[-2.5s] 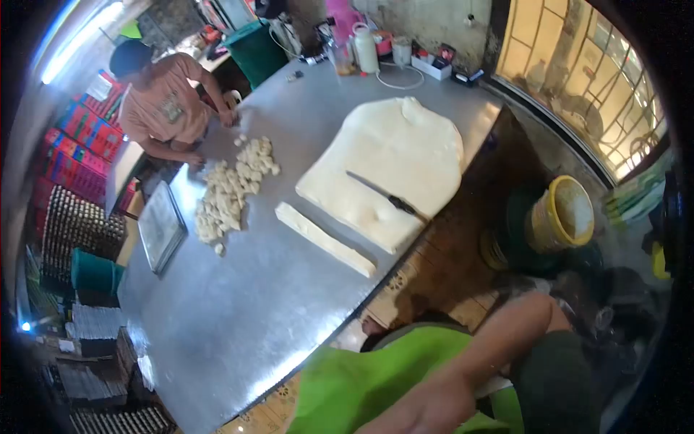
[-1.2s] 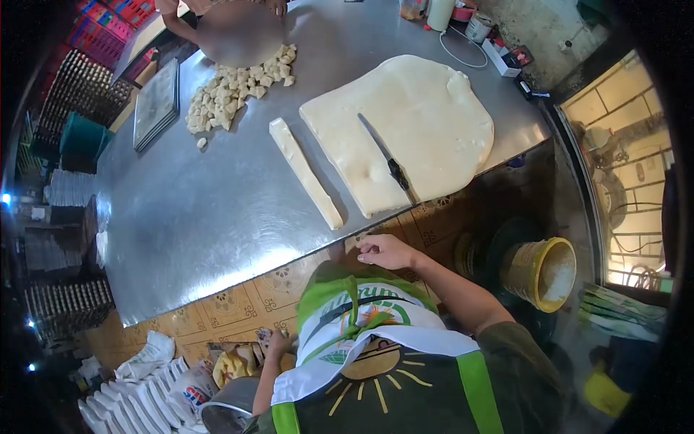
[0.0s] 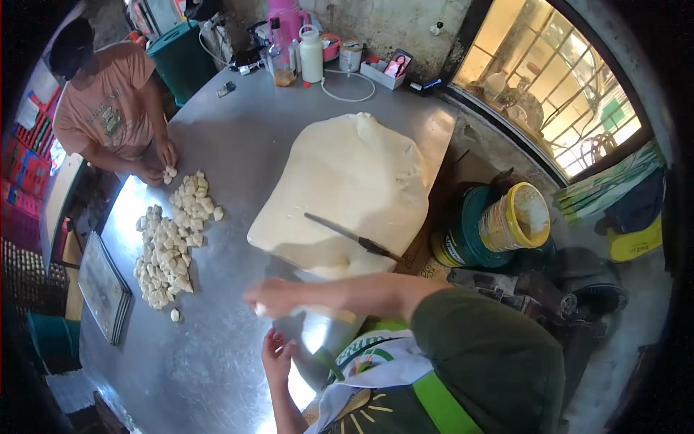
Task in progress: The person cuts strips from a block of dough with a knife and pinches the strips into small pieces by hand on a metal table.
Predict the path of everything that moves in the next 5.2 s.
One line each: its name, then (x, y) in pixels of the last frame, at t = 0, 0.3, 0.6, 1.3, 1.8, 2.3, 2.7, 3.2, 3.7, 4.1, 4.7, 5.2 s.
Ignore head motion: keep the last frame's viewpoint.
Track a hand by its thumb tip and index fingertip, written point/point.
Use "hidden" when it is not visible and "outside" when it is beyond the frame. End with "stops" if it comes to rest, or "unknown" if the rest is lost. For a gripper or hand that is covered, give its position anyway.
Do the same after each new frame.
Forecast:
long dough strip: (309, 310) (373, 343) (385, 304) (288, 361) (298, 338) (270, 361) (274, 360) (272, 356) (278, 343) (267, 362) stops
small dough piece: hidden hidden hidden hidden hidden hidden hidden (284, 279) (232, 274) stops
small dough piece: hidden hidden hidden hidden hidden hidden hidden hidden (264, 296) (249, 275) stops
small dough piece: hidden hidden hidden hidden hidden hidden hidden hidden hidden (256, 319) (253, 303) (252, 291)
left hand: (288, 342)/(278, 329) (340, 312)/(332, 300) (307, 344)/(300, 337) (317, 336)/(308, 321) (273, 340)/(249, 305) (249, 330)/(226, 310) (255, 325)/(249, 314) (294, 338)/(293, 327) (277, 321)/(270, 305) (257, 317)/(250, 306) (258, 308)/(255, 297) (278, 326)/(278, 316)
right hand: (265, 313)/(259, 306) (408, 357)/(425, 325) (432, 264)/(449, 247) (283, 363)/(305, 352) (314, 297)/(310, 285) (223, 355)/(225, 337) (258, 346)/(252, 328) (279, 305)/(278, 293) (258, 318)/(256, 300) (255, 331)/(249, 311) (258, 314)/(253, 298) (278, 297)/(278, 282)

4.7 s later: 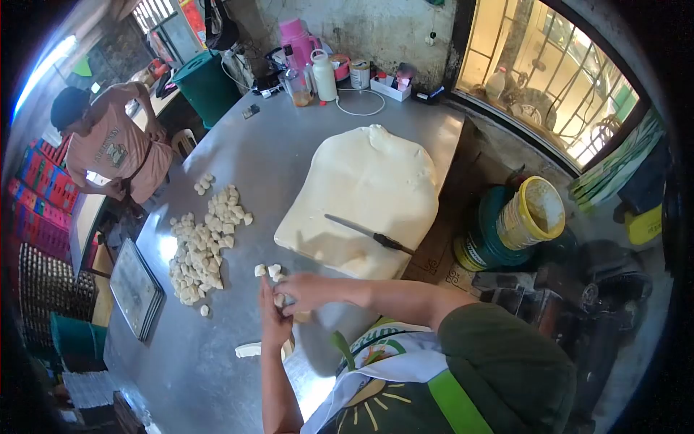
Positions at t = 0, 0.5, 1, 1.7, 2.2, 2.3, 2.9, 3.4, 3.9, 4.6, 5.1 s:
long dough strip: (287, 341) (287, 343) (262, 349) (261, 349) (261, 349) (262, 349) (261, 349) (258, 350) (282, 343) (273, 340) (262, 330)
left hand: (280, 293)/(278, 282) (298, 309)/(298, 301) (296, 310)/(296, 298) (298, 312)/(298, 303) (293, 308)/(287, 299) (299, 309)/(295, 297) (299, 312)/(295, 309) (279, 306)/(278, 299) (265, 310)/(262, 299) (274, 311)/(267, 299) (277, 312)/(255, 290)
right hand: (280, 298)/(276, 283) (301, 288)/(301, 276) (285, 288)/(290, 280) (293, 292)/(294, 278) (276, 304)/(278, 287) (293, 289)/(293, 275) (279, 299)/(282, 286) (265, 311)/(260, 296) (271, 326)/(263, 308) (268, 327)/(258, 312) (287, 334)/(273, 320)

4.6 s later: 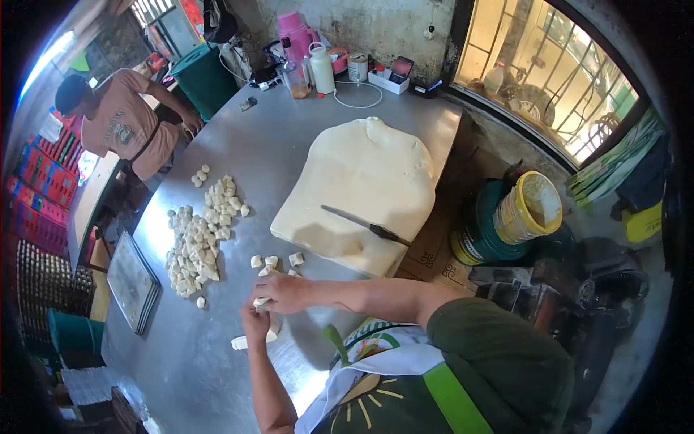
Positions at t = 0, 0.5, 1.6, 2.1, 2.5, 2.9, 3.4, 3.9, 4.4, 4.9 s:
long dough strip: (269, 331) (257, 319) (271, 332) (292, 327) (299, 328) (324, 343) (315, 344) (282, 334) (277, 335) (280, 344)
left hand: (270, 302)/(263, 290) (272, 301)/(251, 280) (305, 310)/(301, 291) (349, 303)/(348, 296) (365, 299)/(365, 281) (396, 337)/(400, 319) (394, 334)/(391, 318) (319, 312)/(310, 306) (322, 304)/(321, 299) (352, 334)/(351, 327)
right hand: (263, 318)/(253, 303) (282, 324)/(269, 311) (375, 311)/(383, 305) (426, 302)/(432, 300) (441, 346)/(442, 331) (442, 272)/(440, 265) (374, 292)/(354, 300) (365, 290)/(362, 287) (349, 299)/(347, 297) (311, 303)/(299, 317)

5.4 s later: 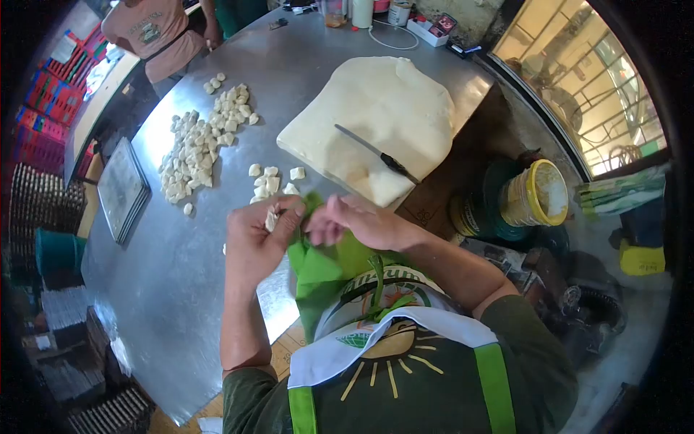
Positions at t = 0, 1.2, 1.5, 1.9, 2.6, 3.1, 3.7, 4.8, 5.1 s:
long dough strip: (269, 221) (275, 251) (284, 240) (290, 240) (323, 241) (312, 249) (298, 254) (298, 242) (303, 237)
left hand: (294, 212)/(298, 204) (343, 356)/(348, 349) (364, 339)/(368, 331) (374, 336)/(379, 325) (368, 329)/(366, 324) (354, 286)/(347, 281) (354, 264)/(347, 260) (291, 205)/(288, 179) (311, 207)/(317, 189)
right hand: (317, 223)/(309, 225) (400, 243)/(362, 231) (397, 246)/(361, 233) (389, 266)/(357, 257) (407, 302)/(383, 296) (411, 302)/(391, 298) (389, 264)/(384, 259) (439, 249)/(415, 222) (587, 391)/(531, 307)

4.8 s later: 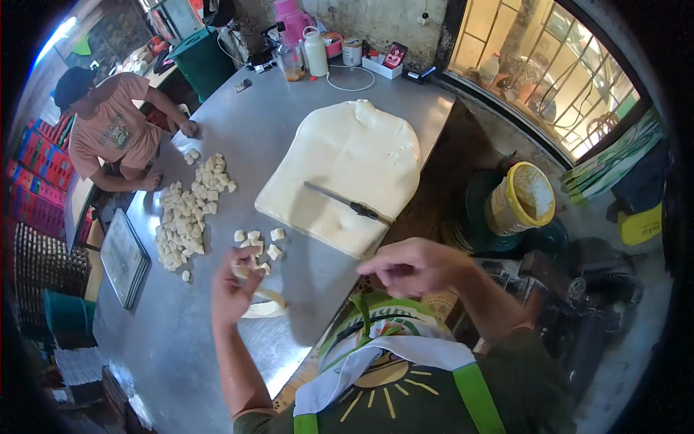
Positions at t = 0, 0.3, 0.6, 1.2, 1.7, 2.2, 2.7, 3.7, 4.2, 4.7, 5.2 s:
long dough strip: (271, 304) (280, 297) (276, 300) (298, 292) (290, 294) (274, 301) (274, 299) (276, 296) (269, 301) (266, 301) (254, 303)
left hand: (261, 273)/(253, 252) (284, 269)/(285, 253) (277, 266)/(279, 250) (295, 280)/(295, 261) (275, 283)/(275, 256) (264, 267)/(227, 226) (251, 262)/(250, 249) (252, 264)/(250, 252) (264, 288)/(261, 275) (265, 282)/(261, 269) (253, 282)/(250, 269)
right hand: (389, 296)/(365, 275) outside/(357, 379) outside/(206, 366) (301, 417)/outside (365, 308)/(366, 306) (252, 277)/(245, 261) (246, 264)/(240, 251) (249, 276)/(245, 260) (270, 254)/(272, 239) (256, 257)/(260, 249) (242, 280)/(239, 267)

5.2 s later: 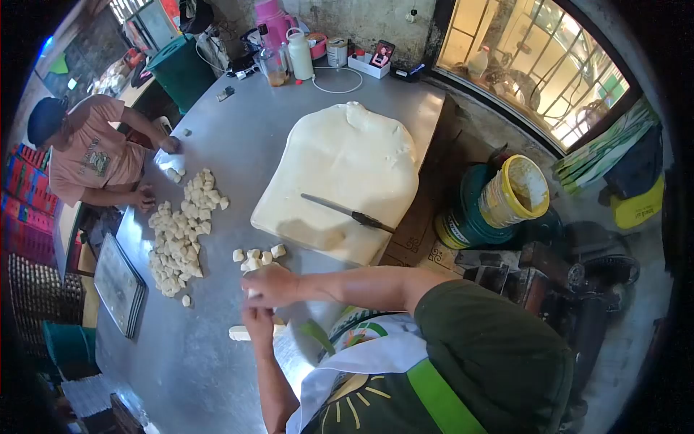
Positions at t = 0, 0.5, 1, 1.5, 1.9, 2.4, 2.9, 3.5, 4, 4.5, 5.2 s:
long dough strip: (266, 328) (269, 325) (255, 321) (249, 320) (269, 308) (262, 305) (252, 304) (256, 310) (264, 305) (255, 301) (260, 317)
left hand: (260, 304)/(256, 291) (259, 308)/(252, 297) (268, 303)/(264, 291) (260, 310)/(251, 295) (277, 309)/(272, 293) (266, 303)/(258, 290) (252, 292)/(247, 282) (247, 296)/(236, 284) (250, 291)/(244, 279) (263, 300)/(261, 290) (252, 295)/(247, 286)
right hand: (252, 308)/(246, 294) (255, 316)/(252, 307) (270, 275)/(271, 263) (248, 309)/(246, 304) (276, 270)/(276, 259) (257, 292)/(255, 281) (248, 307)/(245, 290) (248, 312)/(236, 298) (252, 293)/(249, 278) (255, 278)/(256, 271) (257, 296)/(254, 284)

